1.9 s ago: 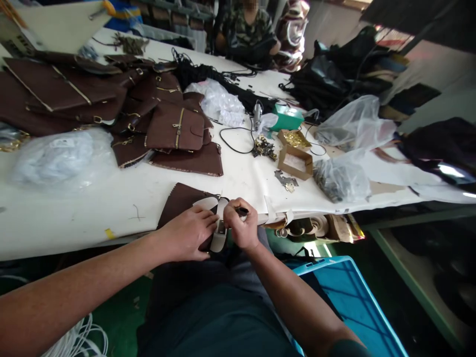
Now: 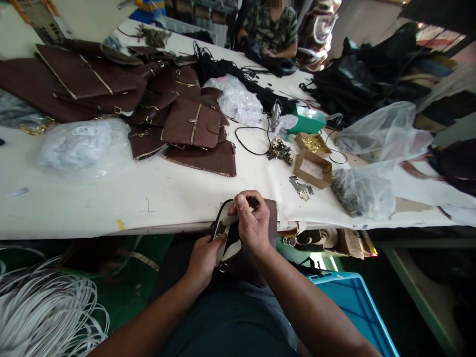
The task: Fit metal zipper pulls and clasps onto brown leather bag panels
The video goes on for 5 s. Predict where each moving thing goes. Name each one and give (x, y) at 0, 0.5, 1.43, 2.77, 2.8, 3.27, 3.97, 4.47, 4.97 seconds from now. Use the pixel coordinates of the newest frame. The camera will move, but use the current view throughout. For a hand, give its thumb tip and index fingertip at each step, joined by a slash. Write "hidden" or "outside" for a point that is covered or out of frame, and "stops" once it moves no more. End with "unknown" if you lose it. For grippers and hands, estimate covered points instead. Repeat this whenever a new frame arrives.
brown leather bag panel: (242, 248) (245, 244) (247, 239) (236, 250) (238, 250) (268, 270) (268, 266) (260, 258) (255, 250)
gray-handled hand tool: (248, 205) (245, 206) (239, 216) (298, 176) stops
small metal backing plate: (219, 230) (221, 230) hidden (219, 227) (221, 227) (254, 246) (255, 241) (256, 232) (255, 226)
left hand: (230, 232)/(229, 239) (240, 236)/(233, 235) (232, 228)/(228, 239) (229, 243)/(220, 237) (230, 242)/(221, 237) (257, 257)/(245, 258) (251, 253)/(245, 255) (261, 244)/(247, 244) (255, 236)/(245, 236)
right hand: (239, 194)/(239, 203) (235, 196)/(236, 204) (226, 213)/(230, 220) (310, 197)/(309, 195) (318, 202)/(314, 203) (321, 234)/(313, 234) (317, 234)/(311, 238) (312, 234)/(307, 240) (314, 231)/(310, 237)

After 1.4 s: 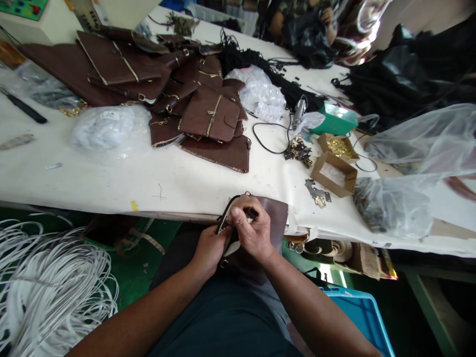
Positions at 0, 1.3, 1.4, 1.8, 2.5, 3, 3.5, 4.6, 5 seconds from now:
brown leather bag panel: (253, 238) (240, 247) (242, 247) (271, 273) (272, 268) (264, 259) (259, 250) (250, 247) (247, 248)
gray-handled hand tool: (247, 213) (317, 180) stops
small metal backing plate: hidden (225, 222) (227, 222) (259, 246) (261, 241) (263, 232) (262, 226) (257, 226) hidden
short strip of tape: hidden hidden hidden (320, 246) (328, 241) (324, 240) (325, 237) (267, 227) (259, 224)
left hand: (238, 225)/(233, 234) (234, 239)/(225, 231) (234, 238)/(226, 231) (260, 257)/(248, 257) (255, 253)/(248, 253) (267, 246)/(252, 243) (261, 236)/(250, 235) (254, 240)/(248, 231) (266, 229)/(245, 229)
right hand: (234, 208)/(237, 216) (328, 204)/(326, 201) (336, 211)/(332, 211) (334, 245)/(326, 244) (331, 245)/(323, 247) (324, 244)/(318, 249) (327, 241)/(321, 246) (267, 230)/(266, 230) (263, 225)/(263, 226)

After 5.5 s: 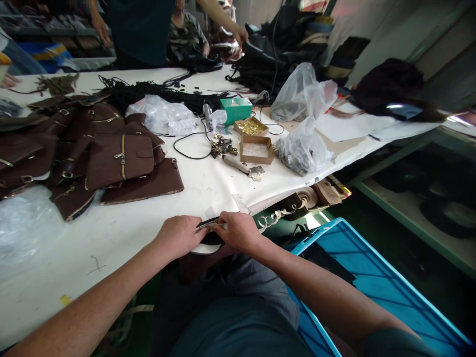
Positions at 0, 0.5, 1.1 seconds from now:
brown leather bag panel: (207, 254) (209, 251) (223, 252)
left hand: (208, 227)/(200, 231) (217, 225)/(208, 226) (223, 232)/(220, 230)
right hand: (213, 226)/(220, 225) (217, 224)/(221, 224) (252, 233)/(255, 241)

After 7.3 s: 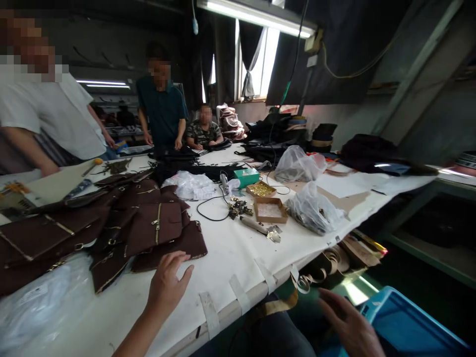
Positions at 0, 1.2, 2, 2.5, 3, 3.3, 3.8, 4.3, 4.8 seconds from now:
brown leather bag panel: (154, 226) (151, 230) (164, 285) (164, 285) (164, 285) (164, 285) (164, 285) (164, 285) (175, 286)
gold metal clasp: hidden (233, 207) (232, 272) (224, 284) (224, 286) (219, 292) (207, 286) (201, 289) (205, 282)
left hand: (189, 265)/(189, 259) (135, 240)/(141, 222) (226, 277)/(225, 269) (216, 291)/(220, 283) (214, 297)/(216, 294) (212, 295)/(213, 294) (202, 292)/(202, 277) (193, 292)/(198, 285) (178, 256)/(185, 247)

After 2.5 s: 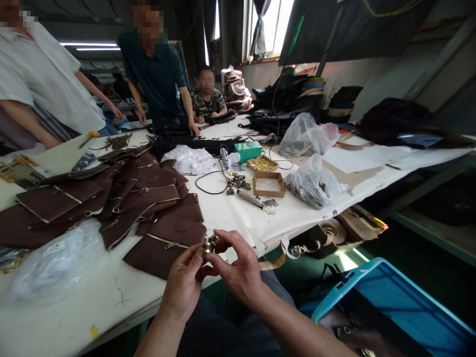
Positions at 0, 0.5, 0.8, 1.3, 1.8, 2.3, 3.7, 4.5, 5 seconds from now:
brown leather bag panel: (165, 248) (165, 248) (165, 248) (165, 248) (165, 248) (174, 247) (184, 253) (176, 291) (182, 288)
gold metal clasp: (209, 244) (209, 246) (203, 250) (195, 246) (191, 249) (197, 243) (197, 252) (189, 256) (196, 261)
left hand: (202, 249)/(209, 244) (199, 254)/(202, 252) (197, 252)/(200, 252) (191, 250)/(192, 239) (184, 250)/(190, 245) (176, 223)/(182, 215) (175, 251)/(176, 250) (175, 266)/(184, 259) (185, 268)/(199, 246)
right hand: (210, 254)/(214, 232) (218, 250)/(215, 246) (213, 252)/(213, 247) (196, 250)/(202, 251) (187, 250)/(195, 253) (194, 245)/(201, 248) (192, 259)/(200, 258) (187, 261)/(194, 264) (195, 264)/(201, 268)

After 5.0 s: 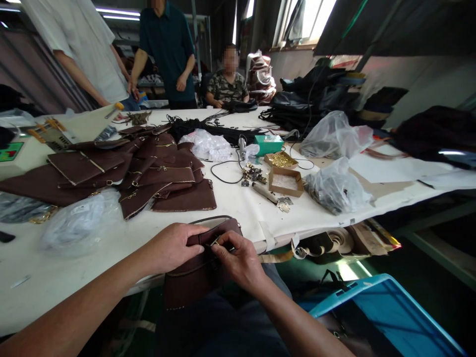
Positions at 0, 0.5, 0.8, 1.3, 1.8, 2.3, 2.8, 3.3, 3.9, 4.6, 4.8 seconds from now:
brown leather bag panel: (197, 266) (206, 270) (212, 271) (207, 283) (212, 294) (213, 293) (213, 291) (219, 275) (214, 275) (193, 292) (195, 291)
gold metal clasp: (214, 243) (221, 249) (226, 245) (229, 249) (234, 252) (237, 253) (234, 258) (230, 272) (220, 271) (197, 244) (197, 243)
left hand: (203, 248)/(217, 230) (210, 254)/(230, 237) (217, 254)/(230, 239) (217, 259)/(224, 251) (223, 262)/(224, 258) (224, 263)/(232, 259) (221, 268)/(229, 263) (221, 269)/(228, 260) (210, 266)/(219, 262) (199, 251)/(203, 239) (198, 254)/(204, 240)
right hand: (213, 246)/(219, 251) (222, 251)/(228, 257) (226, 247)/(231, 253) (224, 255)/(233, 253) (229, 256)/(236, 256) (232, 258)/(239, 258) (222, 261)/(236, 263) (236, 265)/(235, 245) (224, 267)/(225, 263) (201, 251)/(204, 248) (200, 249)/(198, 246)

